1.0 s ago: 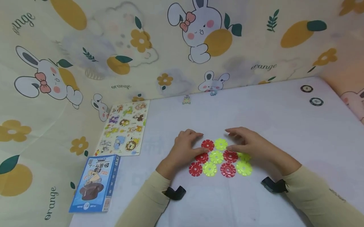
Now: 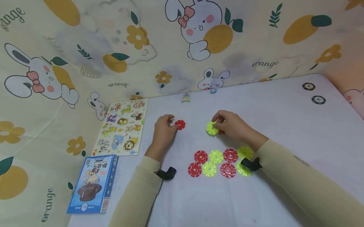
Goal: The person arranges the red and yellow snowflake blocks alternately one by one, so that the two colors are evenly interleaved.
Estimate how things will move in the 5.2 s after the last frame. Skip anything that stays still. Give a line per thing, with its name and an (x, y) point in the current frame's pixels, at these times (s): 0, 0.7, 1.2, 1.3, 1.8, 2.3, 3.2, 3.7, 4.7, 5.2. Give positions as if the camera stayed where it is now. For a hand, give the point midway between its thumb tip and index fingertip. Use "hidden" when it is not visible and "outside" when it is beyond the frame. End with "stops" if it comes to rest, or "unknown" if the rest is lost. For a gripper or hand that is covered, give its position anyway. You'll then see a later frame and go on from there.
yellow snowflake block: (213, 129) (201, 121) (195, 119) stops
red snowflake block: (230, 155) (230, 155) (230, 155) (230, 155) (230, 155) (230, 155) (230, 155) (229, 155) (220, 123) (214, 121)
left hand: (180, 122) (193, 133) (189, 132) (189, 132) (188, 130) (187, 130) (195, 131) (200, 135) (200, 135) unknown
right hand: (216, 124) (206, 131) unknown

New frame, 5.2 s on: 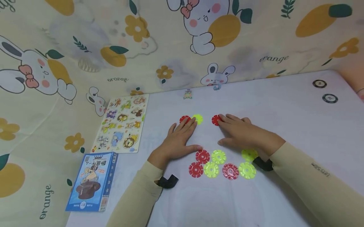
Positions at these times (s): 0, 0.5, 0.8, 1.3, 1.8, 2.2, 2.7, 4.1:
red snowflake block: (217, 120) (212, 119) (208, 118) stops
yellow snowflake block: (250, 154) (250, 154) (250, 154) (250, 154) (250, 154) (250, 154) (250, 154) (229, 116)

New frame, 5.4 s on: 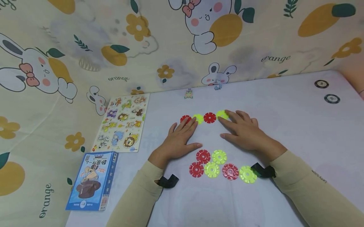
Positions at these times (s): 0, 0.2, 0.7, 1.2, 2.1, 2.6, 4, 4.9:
red snowflake block: (203, 156) (203, 156) (203, 156) (203, 156) (242, 117) (238, 113) (235, 114) (235, 114)
right hand: (224, 128) (224, 126) (224, 131) (208, 158) (249, 115) (239, 125) (236, 122) (227, 150)

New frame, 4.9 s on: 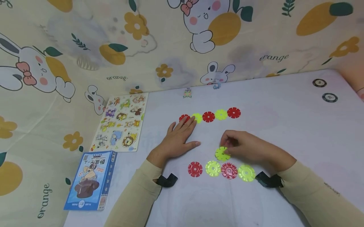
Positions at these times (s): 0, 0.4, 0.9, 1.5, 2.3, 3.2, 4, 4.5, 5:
yellow snowflake block: (223, 154) (248, 120) (250, 111) (246, 110) stops
red snowflake block: (229, 171) (229, 171) (229, 171) (229, 171) (229, 171) (244, 125) (261, 107) stops
right hand: (226, 149) (253, 116) (254, 116) (247, 122) (231, 157) (248, 121) (262, 115) (260, 118) (260, 119)

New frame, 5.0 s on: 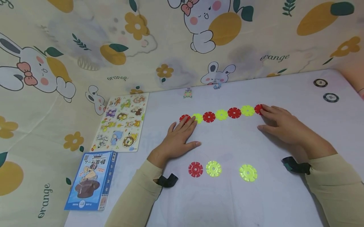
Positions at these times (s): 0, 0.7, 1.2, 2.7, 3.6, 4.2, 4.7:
yellow snowflake block: (213, 168) (213, 168) (213, 168) hidden (275, 106) stops
right hand: (261, 119) (254, 115) (215, 163) unknown

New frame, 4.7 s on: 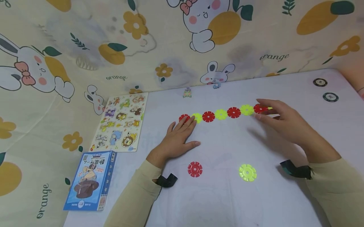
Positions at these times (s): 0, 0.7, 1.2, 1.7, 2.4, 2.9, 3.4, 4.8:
red snowflake block: (195, 169) (195, 170) (200, 181) (230, 135) (267, 117) (291, 105) stops
yellow snowflake block: (247, 172) (247, 172) (247, 172) (247, 172) (247, 172) (247, 172) (247, 172) (251, 155)
right hand: (258, 110) (199, 175) (203, 182) (236, 131) unknown

